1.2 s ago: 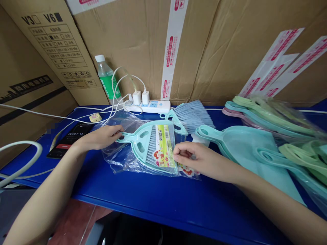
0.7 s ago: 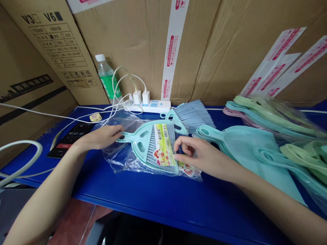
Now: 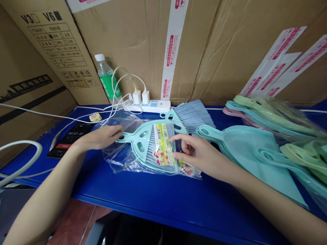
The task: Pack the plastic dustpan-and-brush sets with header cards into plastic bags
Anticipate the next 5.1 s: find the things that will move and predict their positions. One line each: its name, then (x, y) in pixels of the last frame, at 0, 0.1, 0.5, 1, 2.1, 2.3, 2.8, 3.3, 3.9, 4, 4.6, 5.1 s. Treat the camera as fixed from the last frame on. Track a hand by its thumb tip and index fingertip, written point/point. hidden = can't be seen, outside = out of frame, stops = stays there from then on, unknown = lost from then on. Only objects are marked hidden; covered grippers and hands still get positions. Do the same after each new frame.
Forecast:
yellow-green printed header card: (163, 145) (163, 145) (162, 144) (162, 144) (161, 147) (161, 147) (161, 147) (161, 147) (162, 148) (162, 148) (160, 148) (159, 151)
left hand: (124, 134)/(119, 139) (124, 134)/(119, 139) (123, 135)/(119, 139) (123, 135)/(119, 139) (123, 134)/(119, 139) (123, 134)/(119, 139) (121, 134)/(119, 140) (121, 134)/(120, 139) (124, 139)/(133, 136) (127, 143)/(134, 136) stops
right hand: (171, 153)/(168, 147) (171, 153)/(164, 149) (178, 149)/(160, 147) (172, 151)/(159, 145) (171, 151)/(162, 141) (177, 145)/(165, 137) (178, 144)/(168, 140) (176, 147)/(168, 138) (176, 148)/(169, 136) (177, 148)/(169, 136) (177, 148)/(167, 138) (181, 138)/(171, 130)

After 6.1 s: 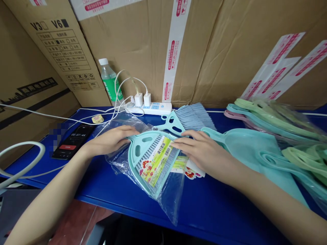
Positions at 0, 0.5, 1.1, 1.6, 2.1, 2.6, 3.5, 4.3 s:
yellow-green printed header card: (157, 161) (157, 163) (157, 162) (162, 155) (162, 155) (162, 155) (162, 157) (162, 158)
left hand: (131, 139)/(142, 138) (130, 139)/(143, 139) (132, 136)/(144, 134) (156, 188)/(165, 187) (155, 191)/(169, 195) (154, 192)/(167, 198) (153, 197)/(162, 206) (152, 199)/(146, 203)
right hand: (186, 146)/(170, 147) (185, 151)/(177, 155) (183, 150)/(181, 159) (184, 149)/(181, 160) (186, 151)/(183, 161) (185, 150)/(183, 162) (186, 151)/(181, 162) (182, 154)/(184, 160)

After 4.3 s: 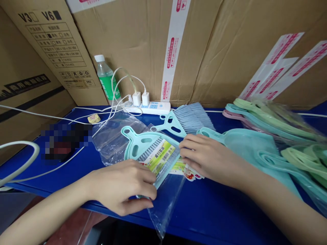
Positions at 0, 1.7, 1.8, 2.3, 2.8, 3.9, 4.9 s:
left hand: (151, 203)/(144, 208) (160, 186)/(155, 186) (160, 189)/(156, 189) (156, 244)/(176, 175) (157, 199)/(141, 199) (135, 183)/(145, 187) (138, 180)/(161, 180)
right hand: (181, 155)/(183, 161) (181, 155)/(181, 166) (181, 155)/(181, 167) (177, 152)/(176, 159) (176, 154)/(178, 163) (175, 153)/(178, 158) (178, 149)/(176, 149)

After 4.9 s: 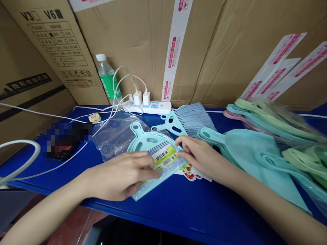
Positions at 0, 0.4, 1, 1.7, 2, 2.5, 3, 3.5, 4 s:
left hand: (139, 179)/(162, 180) (134, 182)/(167, 175) (137, 182)/(168, 179) (145, 183)/(157, 188) (146, 181)/(153, 191) (142, 181)/(152, 188) (142, 182)/(157, 184) (140, 182)/(152, 187) (141, 182)/(160, 176)
right hand: (179, 149)/(177, 149) (179, 148)/(177, 148) (172, 168)/(167, 174) (171, 157)/(170, 166) (174, 154)/(171, 161) (179, 146)/(172, 150) (181, 146)/(172, 147) (179, 147)/(172, 144) (176, 148)/(171, 142)

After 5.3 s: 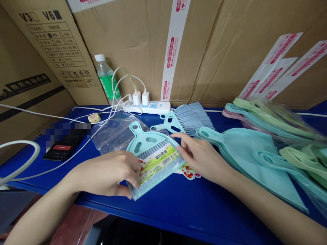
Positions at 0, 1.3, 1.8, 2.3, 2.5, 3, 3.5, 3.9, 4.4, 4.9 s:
mint dustpan-and-brush set in clear bag: (153, 157) (156, 157) (159, 157) (164, 152) (164, 150) (160, 156) (159, 152) stops
yellow-green printed header card: (157, 163) (158, 163) (160, 161) (164, 156) (166, 153) (165, 154) (166, 149) (165, 151) stops
left hand: (136, 197)/(137, 197) (138, 192)/(121, 198) (138, 198)/(131, 198) (153, 186)/(144, 179) (151, 172)/(161, 163) (148, 168)/(167, 163) (151, 164)/(166, 159) (153, 166)/(167, 161) (156, 166)/(168, 164) (154, 167)/(167, 164)
right hand: (179, 145)/(169, 139) (169, 159)/(163, 146) (171, 150)/(164, 139) (177, 139)/(171, 132) (178, 138)/(172, 132) (178, 137)/(170, 136) (169, 153)/(161, 150) (168, 151)/(161, 149) (169, 153)/(160, 148) (169, 152)/(160, 151)

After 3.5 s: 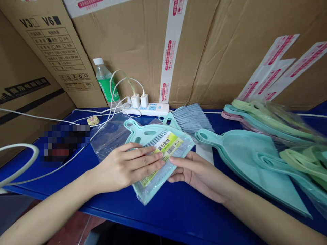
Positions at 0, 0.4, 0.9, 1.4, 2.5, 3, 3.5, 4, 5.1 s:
mint dustpan-and-brush set in clear bag: (156, 156) (156, 157) (156, 157) (155, 157) (156, 159) (157, 158) (162, 157) (159, 156) (199, 199)
yellow-green printed header card: (163, 153) (162, 155) (163, 155) (162, 156) (162, 161) (162, 160) (167, 159) (166, 158) (220, 202)
left hand: (147, 168)/(163, 163) (150, 171)/(165, 165) (152, 170)/(165, 168) (150, 171)/(165, 168) (150, 168)/(155, 167) (149, 166)/(154, 166) (149, 163)/(160, 161) (147, 165)/(158, 162) (144, 163)/(164, 158)
right hand: (166, 157)/(159, 153) (165, 155)/(159, 153) (166, 157)/(158, 152) (166, 156)/(158, 155) (167, 156)/(164, 154) (167, 153)/(163, 154) (171, 151)/(167, 148) (168, 144)/(163, 143) (221, 191)/(201, 152)

